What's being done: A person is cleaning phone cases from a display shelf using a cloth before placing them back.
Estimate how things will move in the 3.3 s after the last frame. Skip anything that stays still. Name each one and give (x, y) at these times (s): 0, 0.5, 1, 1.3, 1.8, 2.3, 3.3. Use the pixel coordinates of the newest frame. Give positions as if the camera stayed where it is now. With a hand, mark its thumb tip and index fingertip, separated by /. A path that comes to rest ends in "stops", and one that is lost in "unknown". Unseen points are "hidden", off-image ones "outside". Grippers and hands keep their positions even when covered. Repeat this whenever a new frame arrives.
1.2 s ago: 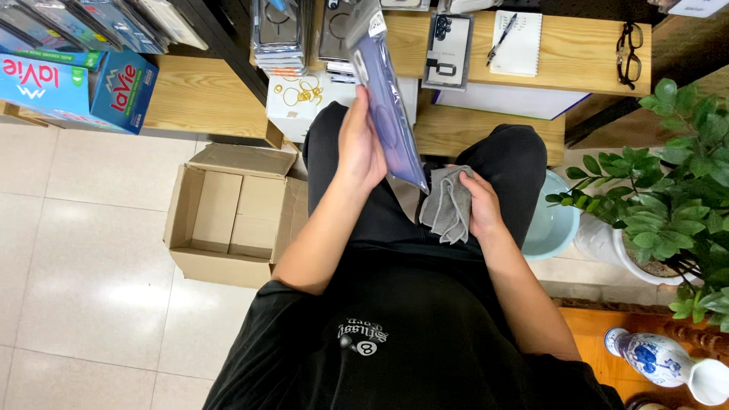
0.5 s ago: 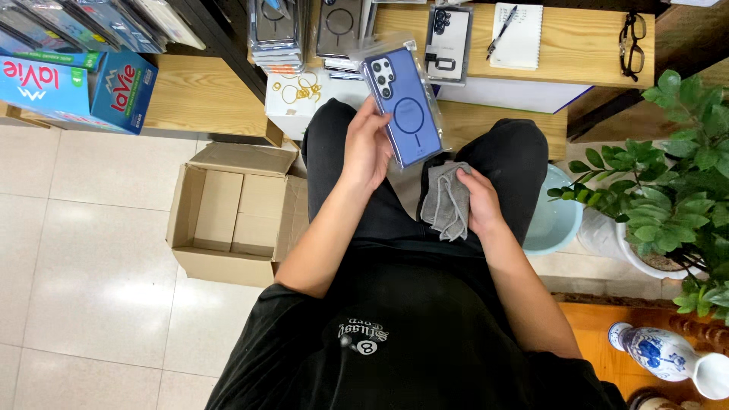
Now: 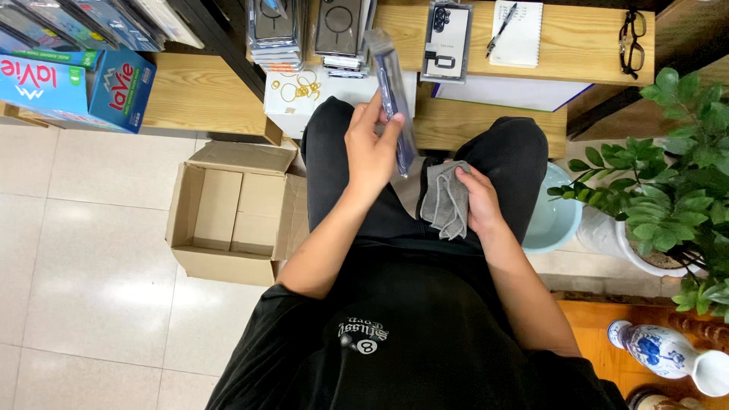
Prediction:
blue phone case in plastic sleeve: (393, 105) (407, 107) (418, 87) (435, 57) (451, 40) (444, 44) (447, 30)
gray cleaning cloth: (445, 199) (445, 200) (444, 201) (446, 205) (440, 209) (438, 211) (430, 118)
left hand: (395, 114)/(382, 84) (378, 100)/(386, 103) (403, 81)/(403, 73) (421, 53)/(420, 49) (447, 54)/(437, 24) (448, 94)/(454, 60) (424, 116)/(419, 115)
right hand: (456, 169)/(451, 163) (453, 168)/(449, 162) (451, 172)/(447, 166) (449, 177)/(443, 171) (445, 181)/(436, 176) (444, 182)/(434, 177) (458, 93)/(457, 82)

